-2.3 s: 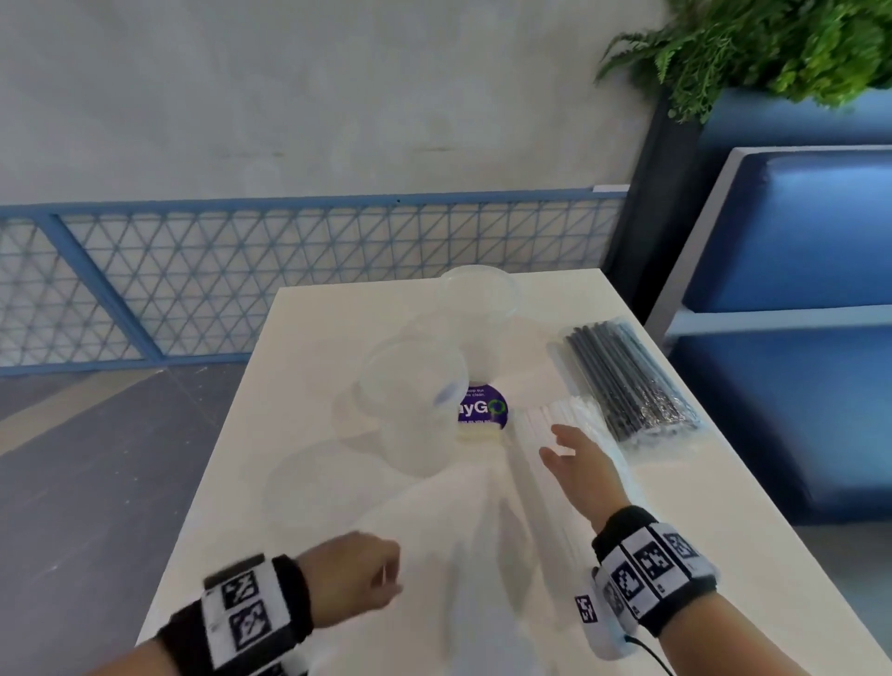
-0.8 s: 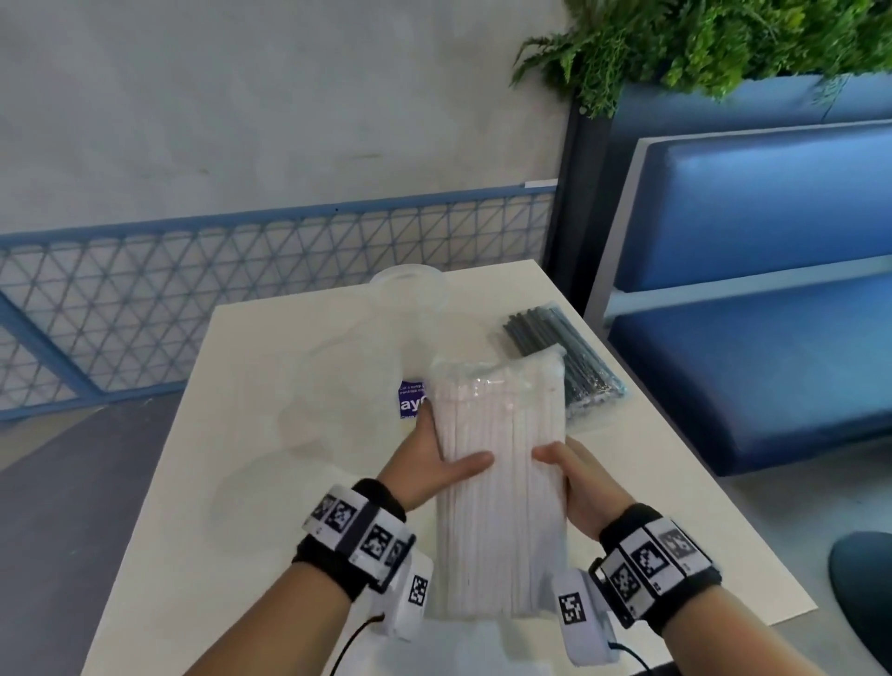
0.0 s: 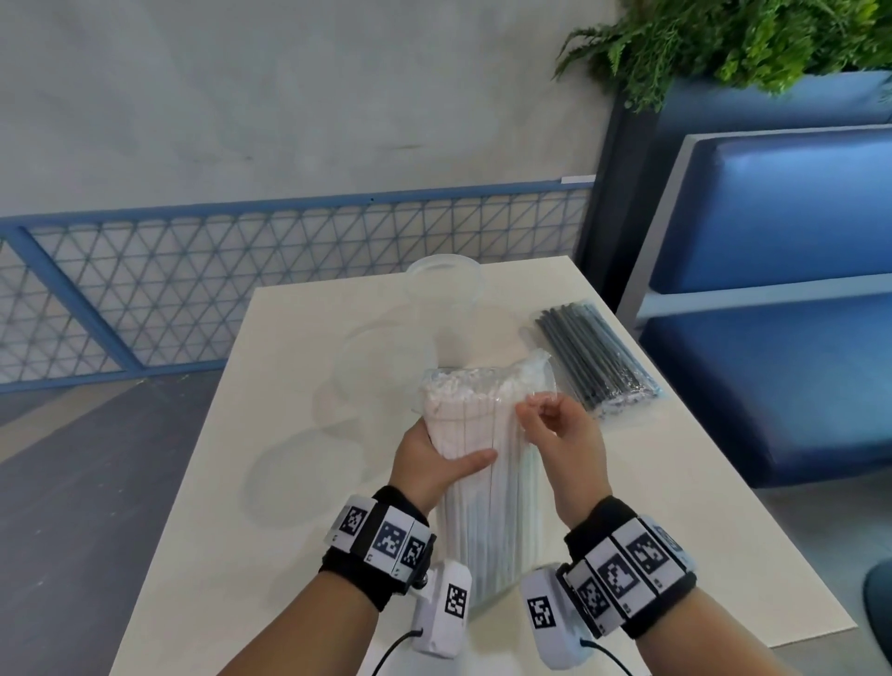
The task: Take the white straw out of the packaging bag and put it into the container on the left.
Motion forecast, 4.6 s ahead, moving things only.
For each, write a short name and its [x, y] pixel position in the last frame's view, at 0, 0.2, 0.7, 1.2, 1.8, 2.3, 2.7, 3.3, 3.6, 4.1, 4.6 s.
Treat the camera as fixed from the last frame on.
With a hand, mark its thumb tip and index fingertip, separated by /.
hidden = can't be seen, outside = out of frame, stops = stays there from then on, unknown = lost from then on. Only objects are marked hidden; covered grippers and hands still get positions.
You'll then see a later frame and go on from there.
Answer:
clear plastic bag of white straws: [488, 474] [483, 473] [486, 466] [493, 455] [479, 468] [319, 469] [265, 445] [267, 444] [285, 446] [281, 449] [277, 433]
left hand: [501, 453]/[469, 415] [496, 446]/[463, 413] [498, 443]/[469, 412] [510, 448]/[477, 411] [498, 469]/[471, 423] [317, 498]/[302, 441] [263, 468]/[236, 418] [268, 456]/[246, 407] [284, 462]/[267, 416] [280, 456]/[267, 422] [269, 433]/[269, 413]
right hand: [522, 405]/[525, 404] [519, 405]/[520, 410] [504, 417]/[508, 416] [540, 324]/[532, 298] [478, 353]/[444, 320] [323, 407]/[317, 402] [262, 428]/[250, 375] [211, 435]/[206, 378] [237, 430]/[242, 393] [211, 450]/[232, 412] [232, 374]/[228, 354]

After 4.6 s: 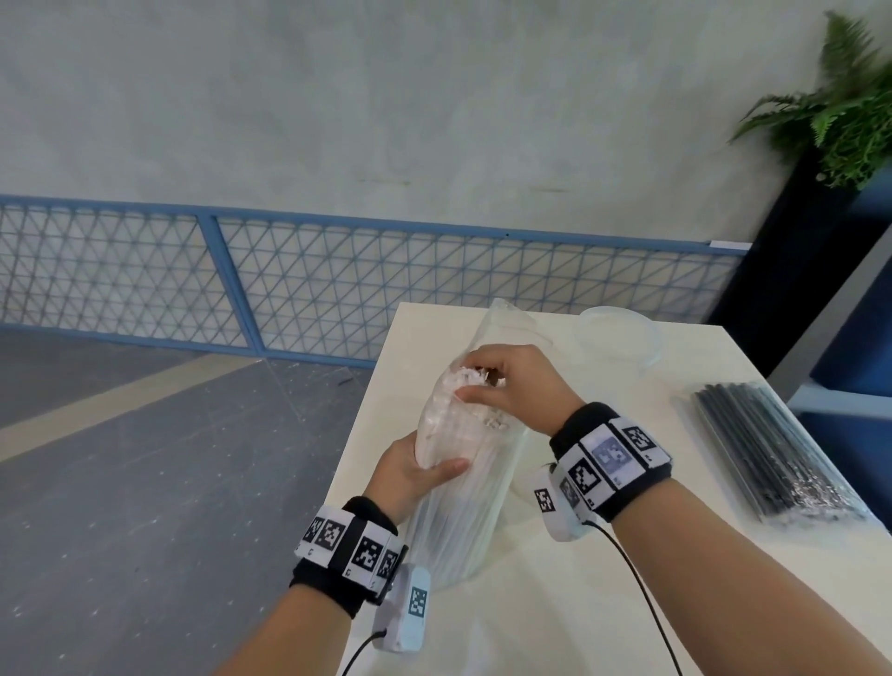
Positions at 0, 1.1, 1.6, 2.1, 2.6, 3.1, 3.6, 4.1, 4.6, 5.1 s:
clear plastic bag of white straws: [464, 460] [466, 460] [460, 455] [466, 454] [471, 457] [471, 455] [466, 446] [474, 446] [468, 447] [453, 441]
bunch of white wrapped straws: [477, 397] [475, 386] [483, 369] [496, 362] [505, 352] [519, 320] [588, 295] [613, 305] [584, 316] [677, 275]
left hand: [473, 463]/[462, 439] [461, 433]/[459, 414] [463, 429]/[458, 400] [466, 431]/[465, 404] [467, 434]/[466, 405] [463, 425]/[468, 403] [460, 407]/[463, 397] [457, 413]/[459, 408] [452, 413]/[456, 406] [426, 409]/[424, 402]
right hand: [454, 397]/[449, 377] [471, 341]/[467, 336] [479, 331]/[473, 326] [476, 349]/[470, 351] [467, 362]/[470, 351] [461, 361]/[469, 352] [528, 306]/[531, 312] [554, 307]/[557, 312] [529, 316]/[530, 321] [618, 279]/[613, 287]

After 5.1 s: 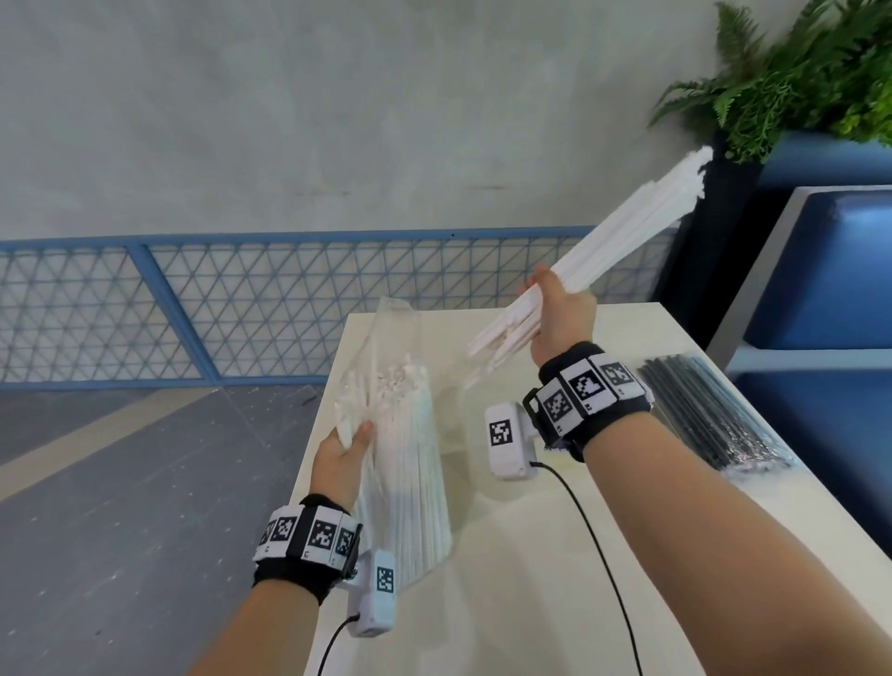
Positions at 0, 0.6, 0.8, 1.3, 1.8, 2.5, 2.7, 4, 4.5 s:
bunch of white wrapped straws: [585, 262] [513, 352] [512, 358] [511, 382] stops
left hand: [369, 421]/[368, 414] [380, 427]/[384, 413] [380, 427]/[383, 411] [409, 459]/[385, 409] [418, 449]/[393, 413] [414, 446]/[387, 408] [412, 442]/[390, 404] [437, 460]/[401, 396] [421, 440]/[391, 395]
right hand: [536, 271]/[533, 279] [483, 360]/[504, 347] [462, 347]/[491, 316] [404, 401]/[415, 389] [411, 390]/[410, 381] [421, 447]/[422, 394] [440, 418]/[432, 393] [408, 420]/[434, 418] [418, 353]/[438, 336]

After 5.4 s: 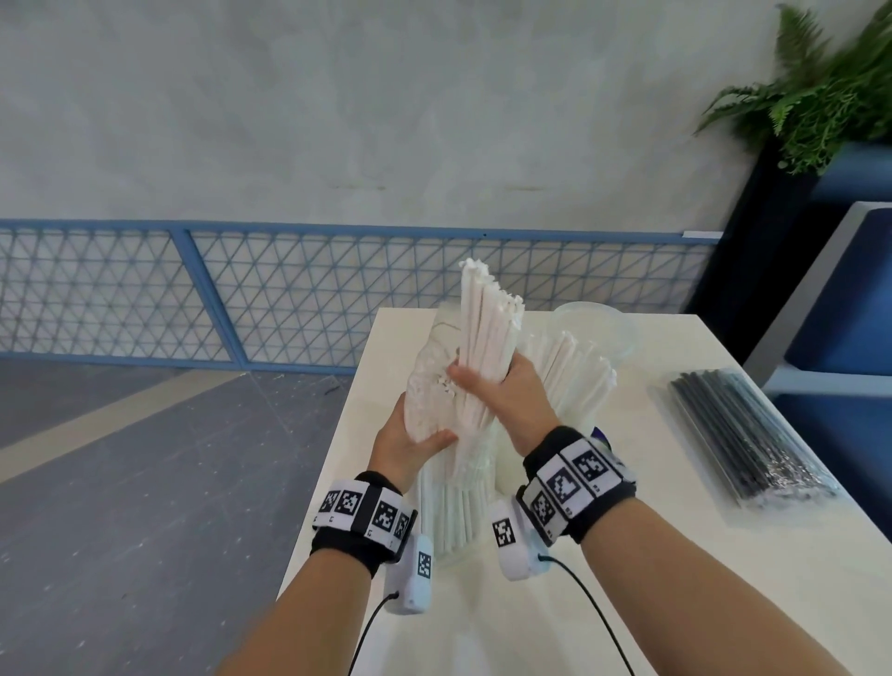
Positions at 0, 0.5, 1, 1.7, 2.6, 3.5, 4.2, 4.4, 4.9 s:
bunch of white wrapped straws: [482, 355] [545, 318] [614, 288] [557, 365] [539, 370] hidden hidden hidden hidden
bunch of white wrapped straws: hidden hidden hidden hidden hidden hidden [479, 394] [474, 399] [536, 324]
left hand: [454, 432]/[428, 386] [453, 428]/[424, 388] [436, 424]/[412, 391] [437, 427]/[413, 396] [444, 430]/[421, 396] [447, 440]/[427, 404] [446, 426]/[430, 393] [445, 426]/[427, 392] [446, 428]/[426, 403]
right hand: [452, 369]/[463, 351] [505, 317]/[506, 330] [585, 275]/[582, 288] [536, 359]/[560, 339] [530, 352]/[542, 312] [448, 427]/[455, 393] [465, 341]/[481, 351] [439, 385]/[463, 365] [514, 298]/[521, 304]

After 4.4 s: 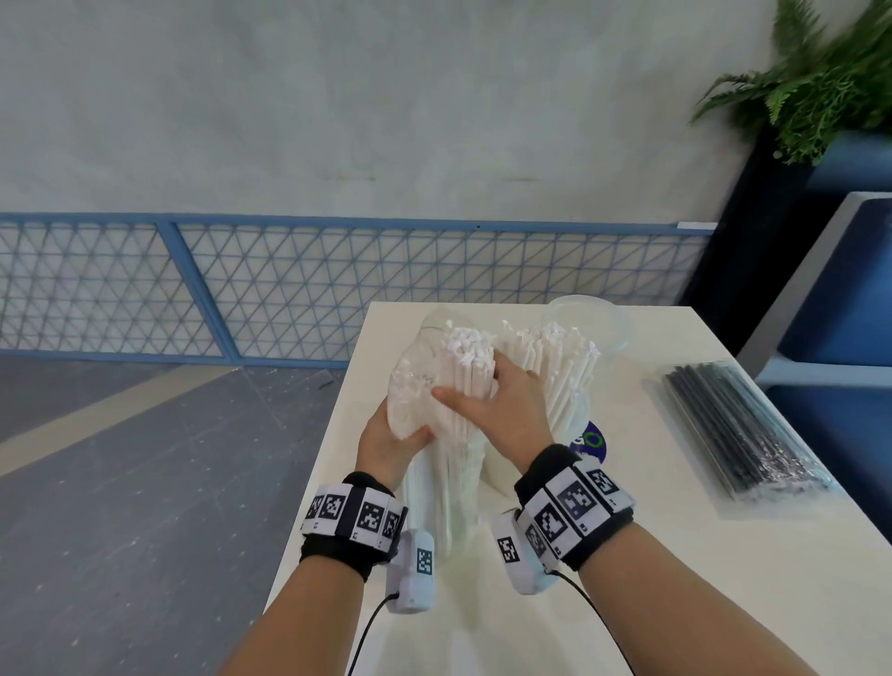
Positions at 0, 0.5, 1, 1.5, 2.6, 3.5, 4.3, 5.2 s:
bunch of white wrapped straws: [466, 397] [529, 319] [523, 330] [565, 306] [652, 242] [548, 376] [543, 370] [531, 357]
left hand: [437, 424]/[419, 389] [438, 426]/[418, 400] [438, 423]/[417, 394] [433, 421]/[411, 397] [415, 417]/[393, 399] [435, 422]/[414, 402] stops
right hand: [430, 383]/[455, 362] [507, 293]/[514, 299] [477, 340]/[503, 335] [524, 299]/[528, 311] [620, 230]/[636, 237] [551, 344]/[542, 340] [517, 382]/[620, 319] [508, 338]/[544, 302]

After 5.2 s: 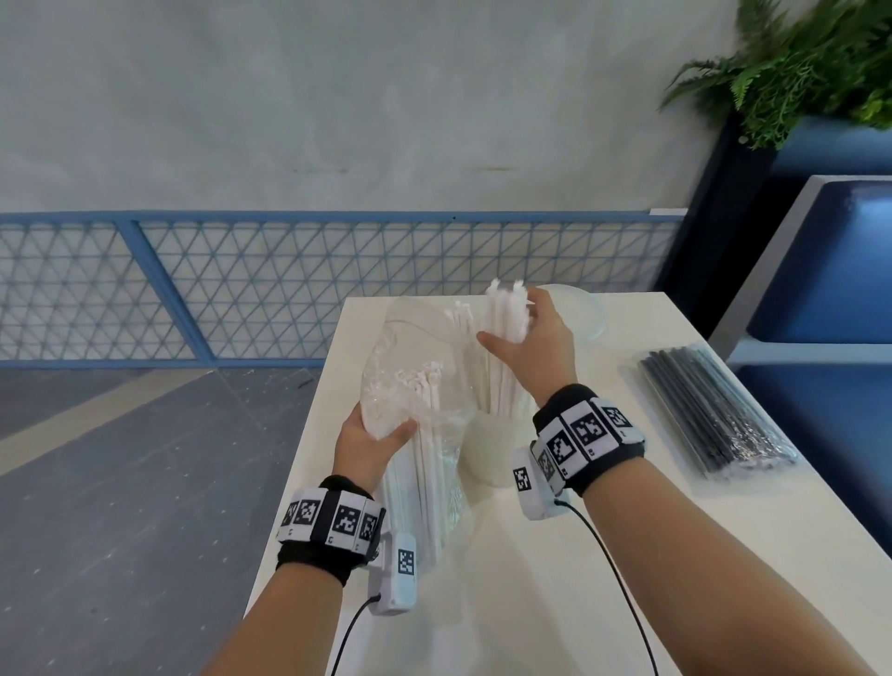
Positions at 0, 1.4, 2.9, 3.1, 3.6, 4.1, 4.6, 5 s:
clear plastic bag of white straws: [418, 429] [413, 452] [410, 432] [413, 434] [411, 431] [417, 427] stops
bunch of white wrapped straws: hidden [435, 434] [513, 339] [519, 338] [564, 297] [518, 360] [513, 364] hidden
left hand: [415, 421]/[397, 398] [428, 443]/[414, 414] [412, 420]/[395, 410] [411, 421]/[395, 411] [409, 421]/[400, 415] [418, 425]/[408, 412] stops
right hand: [482, 330]/[517, 293] [402, 417]/[414, 390] [508, 308]/[508, 312] [520, 303]/[522, 305] [541, 270]/[561, 261] [507, 326]/[510, 303] [511, 319]/[503, 298] [463, 393]/[453, 372]

